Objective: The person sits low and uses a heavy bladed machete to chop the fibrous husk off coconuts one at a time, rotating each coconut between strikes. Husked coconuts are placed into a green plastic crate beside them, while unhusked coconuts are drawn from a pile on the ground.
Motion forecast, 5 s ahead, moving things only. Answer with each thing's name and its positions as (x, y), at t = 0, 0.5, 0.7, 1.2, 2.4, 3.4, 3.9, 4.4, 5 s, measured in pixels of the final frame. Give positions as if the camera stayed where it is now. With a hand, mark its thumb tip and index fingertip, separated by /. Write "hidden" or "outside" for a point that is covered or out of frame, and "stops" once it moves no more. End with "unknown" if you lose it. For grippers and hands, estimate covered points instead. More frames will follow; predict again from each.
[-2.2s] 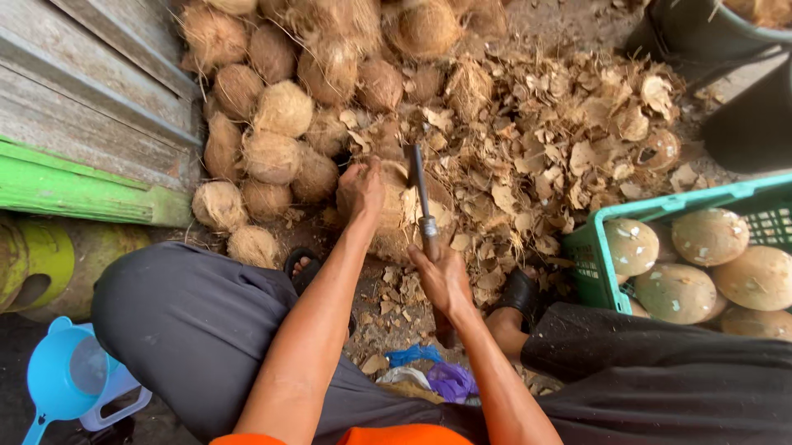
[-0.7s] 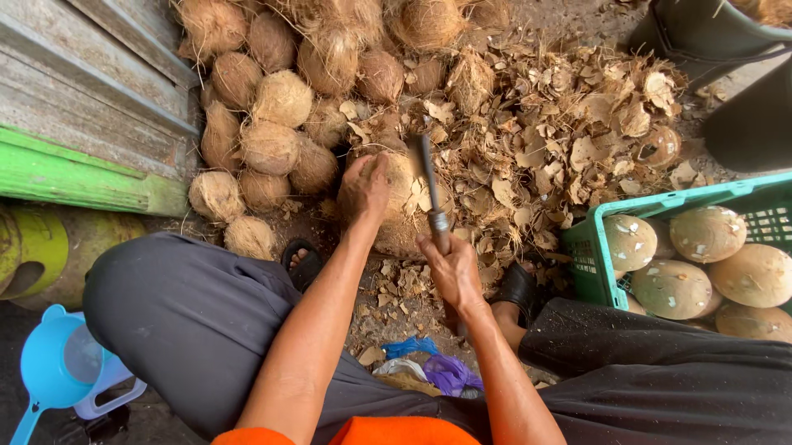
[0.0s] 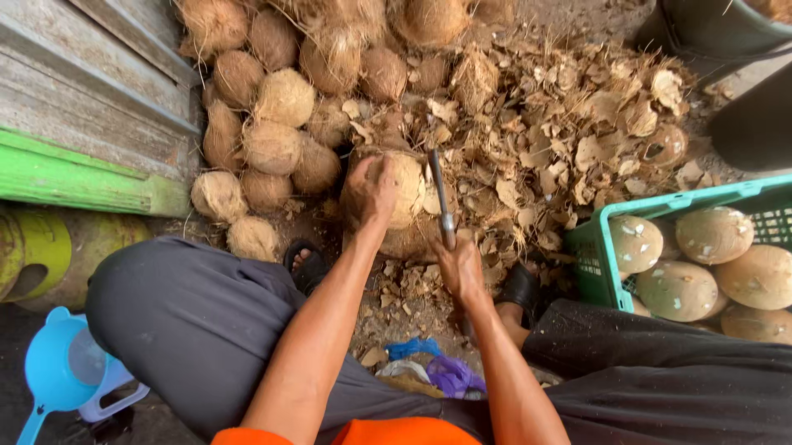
machete with wooden handle: (445, 220) (462, 214) (440, 223) (453, 213) (434, 220) (445, 216) (451, 215) (433, 219) (456, 215)
left hand: (387, 155)/(377, 160) (386, 154)/(386, 171) (381, 148)/(384, 164) (378, 147)/(378, 171) (370, 165)/(372, 171) (384, 153)/(373, 161) (384, 155)/(380, 175) (392, 156)/(376, 165) (393, 156)/(378, 163)
right hand: (431, 237)/(435, 252) (438, 235)/(447, 258) (422, 237)/(437, 261) (428, 230)/(437, 255) (417, 245)/(424, 259) (428, 241)/(434, 260) (432, 234)/(440, 257) (423, 241)/(433, 259) (435, 230)/(443, 250)

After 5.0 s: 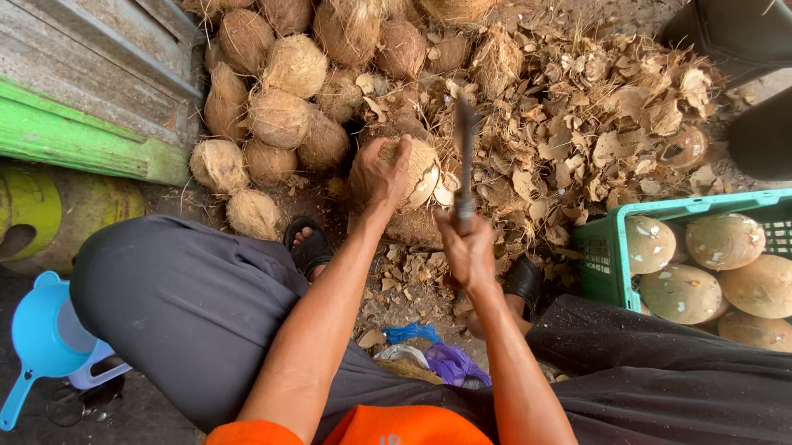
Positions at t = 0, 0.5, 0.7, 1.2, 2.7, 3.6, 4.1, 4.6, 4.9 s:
machete with wooden handle: (464, 204) (453, 211) (451, 209) (474, 205) (454, 213) (443, 213) (443, 212) (448, 209) (451, 214)
partly peeled coconut: (400, 173) (386, 177) (384, 179) (395, 175) stops
left hand: (403, 138)/(385, 145) (390, 143)/(374, 142) (400, 153)/(371, 148) (397, 140)/(382, 143) (404, 144)/(392, 145) (389, 147)/(382, 151) (390, 152)/(383, 146) (398, 137)/(387, 145) (397, 138)/(385, 144)
right hand: (441, 218)/(448, 239) (438, 233)/(445, 238) (435, 230)/(445, 228) (452, 227)/(454, 235) (435, 224)/(444, 243) (423, 233)/(433, 254) (422, 234)/(431, 251) (429, 225)/(438, 245) (432, 222)/(437, 241)

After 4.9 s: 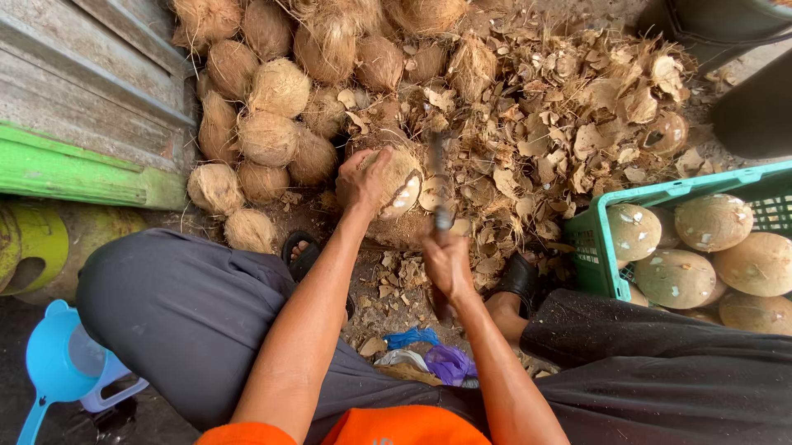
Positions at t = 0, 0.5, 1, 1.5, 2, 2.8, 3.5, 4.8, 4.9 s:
machete with wooden handle: (442, 216) (435, 208) (434, 214) (436, 215) (434, 221) (528, 197) (435, 215) (433, 206) (439, 203)
left hand: (385, 147)/(375, 154) (384, 150)/(374, 162) (384, 157)/(371, 162) (379, 155)/(370, 155) (383, 153)/(372, 152) (406, 175)/(380, 147) (394, 141)/(385, 151) (398, 143)/(377, 152) (404, 160)/(375, 156)
right hand: (424, 225)/(430, 244) (418, 222)/(427, 241) (423, 236)/(436, 255) (423, 233)/(433, 249) (423, 244)/(432, 259) (503, 211)/(501, 223) (421, 223)/(424, 233) (418, 228)/(432, 245) (422, 226)/(437, 239)

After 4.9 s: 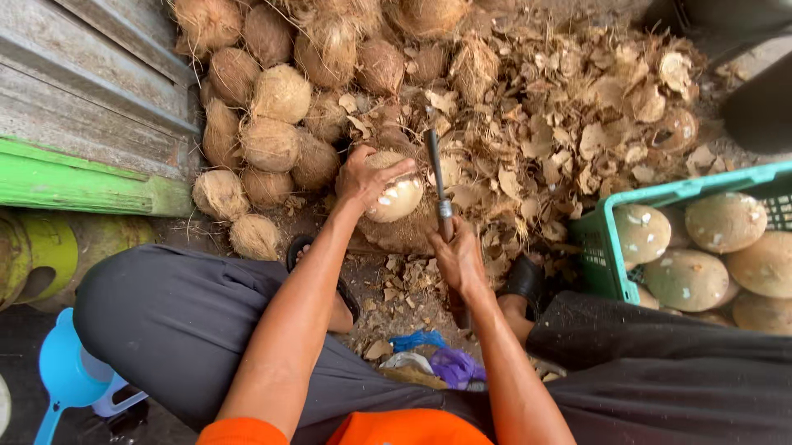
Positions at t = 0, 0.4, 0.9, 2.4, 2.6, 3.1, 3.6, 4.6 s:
machete with wooden handle: (443, 206) (451, 220) (446, 213) (461, 210) (466, 218) (440, 217) (434, 219) (460, 222)
left hand: (407, 164)/(378, 159) (404, 164)/(386, 147) (394, 141)/(393, 156) (404, 154)/(388, 152) (401, 154)/(384, 152) (397, 153)/(381, 154) (393, 157)/(380, 159) (396, 159)/(382, 152)
right hand: (426, 230)/(442, 242) (434, 239)/(440, 245) (429, 226)/(442, 247) (442, 230)/(449, 250) (435, 232)/(437, 251) (418, 233)/(429, 256) (418, 238)/(431, 258) (434, 236)/(438, 254)

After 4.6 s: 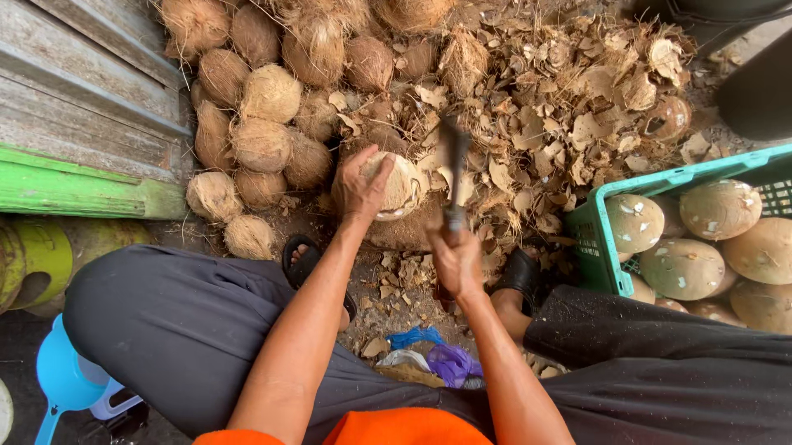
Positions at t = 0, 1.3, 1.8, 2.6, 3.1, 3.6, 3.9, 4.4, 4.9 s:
machete with wooden handle: (454, 216) (454, 208) (430, 222) (440, 211) (463, 205) (430, 212) (441, 208) (417, 229) (450, 207)
partly peeled coconut: (385, 185) (384, 188) (370, 186) (378, 177) (378, 178) (378, 179) (377, 182) (358, 192) (377, 184)
left hand: (389, 155)/(375, 149) (383, 161)/(372, 155) (355, 156)/(344, 150) (384, 138)/(379, 154) (382, 137)/(375, 161) (385, 144)/(374, 150) (385, 146)/(372, 149) (354, 154)/(336, 160) (380, 149)/(361, 155)
right hand: (428, 232)/(433, 249) (426, 224)/(434, 248) (417, 245)/(429, 260) (422, 228)/(433, 246) (428, 220)/(435, 241) (414, 226)/(419, 239) (420, 219)/(436, 245) (408, 253)/(421, 267) (425, 227)/(432, 245)

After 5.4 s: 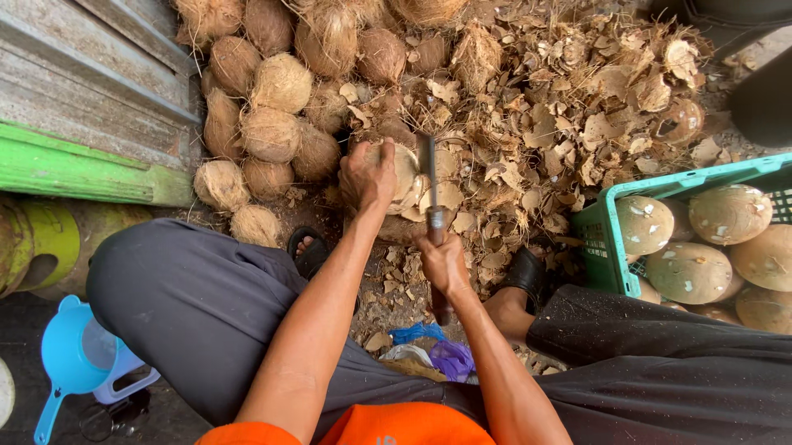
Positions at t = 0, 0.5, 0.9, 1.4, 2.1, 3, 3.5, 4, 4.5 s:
machete with wooden handle: (436, 216) (453, 206) (449, 206) (442, 205) (434, 210) (435, 209) (453, 196) (426, 205) (434, 204)
left hand: (391, 143)/(372, 148) (391, 143)/(369, 148) (392, 145)/(369, 150) (366, 147)/(359, 154) (370, 152)/(353, 169) (366, 146)/(360, 161) (378, 131)/(370, 161) stops

